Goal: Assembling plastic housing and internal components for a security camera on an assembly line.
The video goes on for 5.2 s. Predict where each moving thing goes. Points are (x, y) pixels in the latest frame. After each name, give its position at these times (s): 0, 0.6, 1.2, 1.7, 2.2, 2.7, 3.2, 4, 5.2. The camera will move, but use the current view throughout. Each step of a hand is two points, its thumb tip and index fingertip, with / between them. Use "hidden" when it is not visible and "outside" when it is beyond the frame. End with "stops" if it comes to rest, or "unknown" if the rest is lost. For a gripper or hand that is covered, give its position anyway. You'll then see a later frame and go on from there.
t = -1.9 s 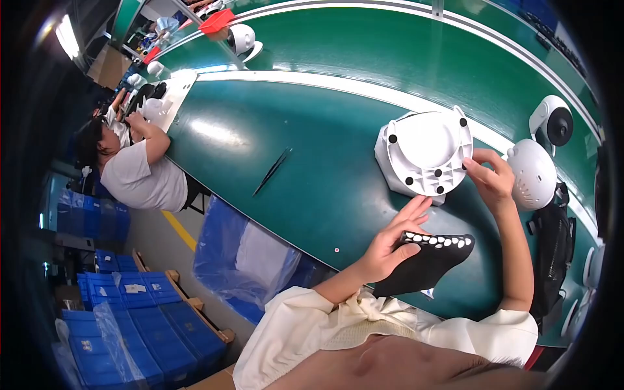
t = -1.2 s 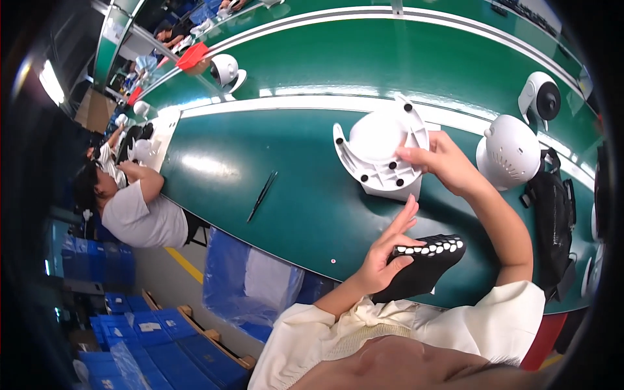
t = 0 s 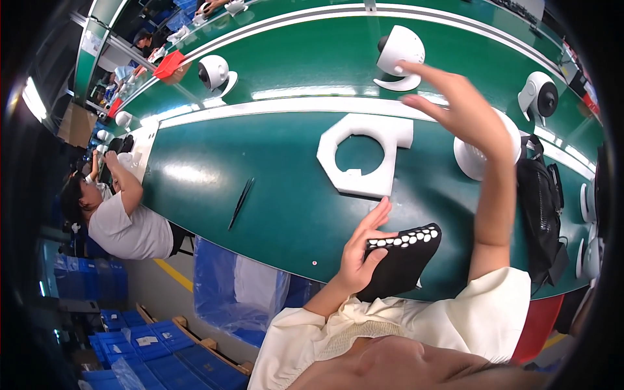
white round camera housing with crescent base: (485, 146) (480, 125) (323, 153) (368, 145) (369, 142) (358, 129) stops
black sheet of adhesive pads: (402, 259) (398, 260) (338, 246) (366, 224) (390, 231) (368, 229) (363, 230) (362, 223) (365, 220)
left hand: (386, 248)/(395, 234) (388, 247)/(396, 234) (281, 235)/(303, 231) (321, 215)/(340, 201) (358, 228)/(378, 214) (339, 226)/(338, 213) (350, 219)/(340, 214) (350, 206)/(344, 207) (357, 207)/(348, 206)
right hand: (411, 106)/(404, 67) (485, 148)/(493, 95) (362, 182)/(346, 93) (391, 161)/(365, 93) (390, 142)/(363, 104) (387, 229)/(366, 167) (366, 210)/(366, 200) (385, 200)/(370, 179) (338, 123)/(328, 106)

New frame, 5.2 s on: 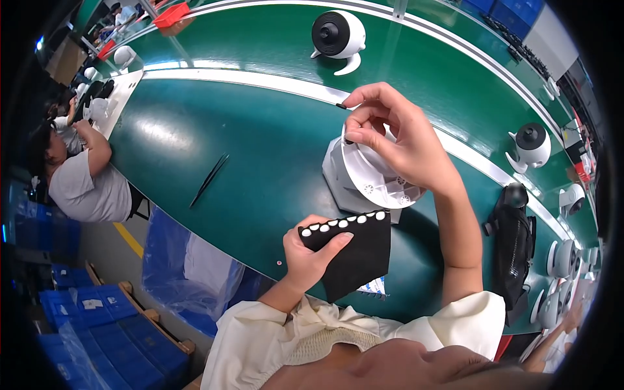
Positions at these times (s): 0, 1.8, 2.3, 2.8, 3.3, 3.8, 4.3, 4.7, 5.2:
black sheet of adhesive pads: (353, 250) hidden (344, 228) (352, 238) (358, 250) (355, 259) (369, 252) (384, 248) (381, 249)
small black round foot pad: (349, 140) (343, 130) stops
small black round foot pad: (341, 105) (395, 111) (402, 113) (416, 118) stops
small black round foot pad: hidden hidden hidden hidden hidden hidden hidden (358, 143) (358, 161)
right hand: (357, 131)/(350, 107) (400, 110)/(399, 114) (414, 124)/(409, 115) (436, 130)/(425, 108) (374, 231)/(377, 211) (367, 242)/(352, 227) (388, 220)/(389, 204) (377, 176)/(367, 144) (375, 180)/(366, 163)

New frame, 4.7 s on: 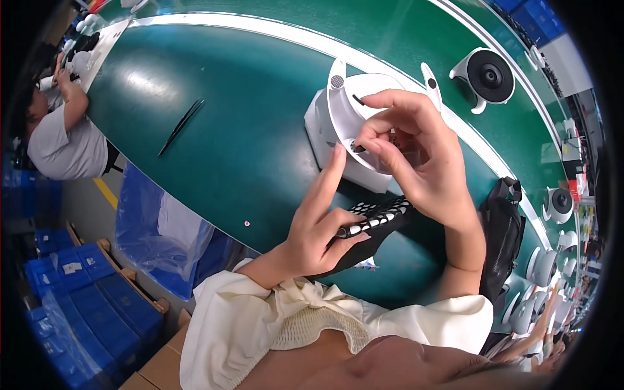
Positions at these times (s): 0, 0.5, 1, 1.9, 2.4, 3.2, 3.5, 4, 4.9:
black sheet of adhesive pads: (371, 230) (367, 231) (368, 227) (370, 226) (371, 224) (350, 232) (344, 227) (327, 217) (380, 243)
small black round foot pad: (358, 99) (354, 122) (407, 118) (404, 140) stops
right hand: (376, 145)/(370, 102) (372, 149)/(365, 125) (411, 130)/(414, 111) (415, 140)/(417, 136) (410, 155)/(416, 147) (386, 221)/(378, 202) (383, 207)/(374, 188) (358, 187)/(356, 172) (417, 163)/(412, 131)

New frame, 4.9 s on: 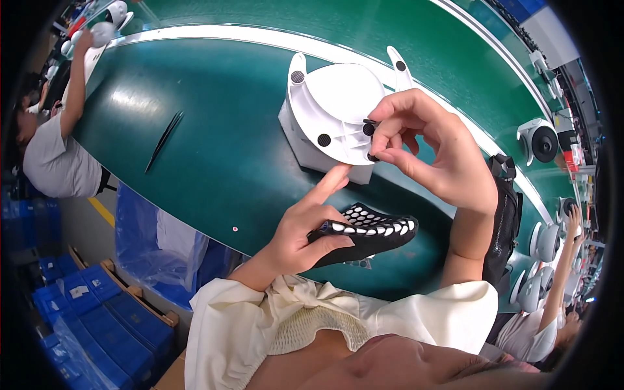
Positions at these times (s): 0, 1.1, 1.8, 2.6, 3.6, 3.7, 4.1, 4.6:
white round camera housing with crescent base: (346, 105) (346, 105) (346, 105) (381, 102) (522, 94) (523, 95) (508, 68) (505, 70)
black sheet of adhesive pads: (365, 236) (359, 236) (357, 232) (356, 231) (346, 246) (347, 246) (343, 243) (360, 249)
small black round foot pad: (371, 121) (424, 129) (403, 126) (407, 126) hidden hidden hidden hidden
left hand: (351, 243)/(344, 230) (343, 232)/(339, 223) (339, 232)/(337, 222) (323, 230)/(325, 219) (335, 234)/(312, 153) (336, 233)/(313, 153) (325, 232)/(329, 216) (351, 246)/(355, 221)
right hand: (392, 151)/(380, 118) (433, 135)/(430, 121) (412, 122)/(409, 116) (408, 108)/(417, 101) (436, 71)/(440, 73) (439, 73)/(442, 75) (424, 69)/(422, 66) (456, 75)/(453, 75)

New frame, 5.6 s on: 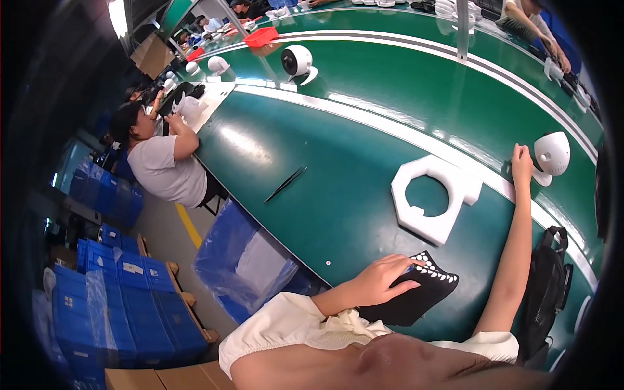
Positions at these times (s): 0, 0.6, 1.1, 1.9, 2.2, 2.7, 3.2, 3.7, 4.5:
black sheet of adhesive pads: (417, 292) (416, 293) (416, 293) (397, 290) (400, 290) (401, 290) (401, 290) (400, 292) (422, 292)
left hand: (412, 285)/(421, 265) (419, 285)/(416, 265) (416, 284)/(420, 264) (386, 277)/(394, 263) (389, 276)/(396, 261) (394, 275)/(398, 260) (390, 273)/(393, 257) (392, 275)/(395, 260) (410, 291)/(423, 269)
right hand: (517, 145)/(518, 154) (516, 143)/(518, 147) (514, 145)/(516, 155) (501, 145)/(501, 152) (501, 144)/(502, 152) (503, 143)/(502, 151) (506, 146)/(509, 153) (520, 157)/(520, 160) (513, 114)/(514, 123)

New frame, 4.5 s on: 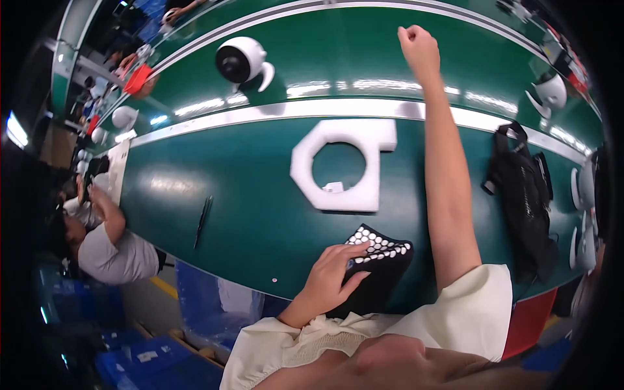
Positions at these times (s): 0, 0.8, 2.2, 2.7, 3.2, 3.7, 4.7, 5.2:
black sheet of adhesive pads: (378, 269) hidden hidden hidden hidden hidden (374, 277) (361, 274)
left hand: (365, 273)/(366, 247) (359, 287)/(364, 268) unknown
right hand: (400, 30)/(406, 39) (341, 250)/(340, 216) (382, 322)/(309, 291) (365, 309)/(289, 276) (363, 296)/(286, 258) (279, 274)/(260, 248) (258, 232)/(259, 228) (249, 231)/(250, 222)

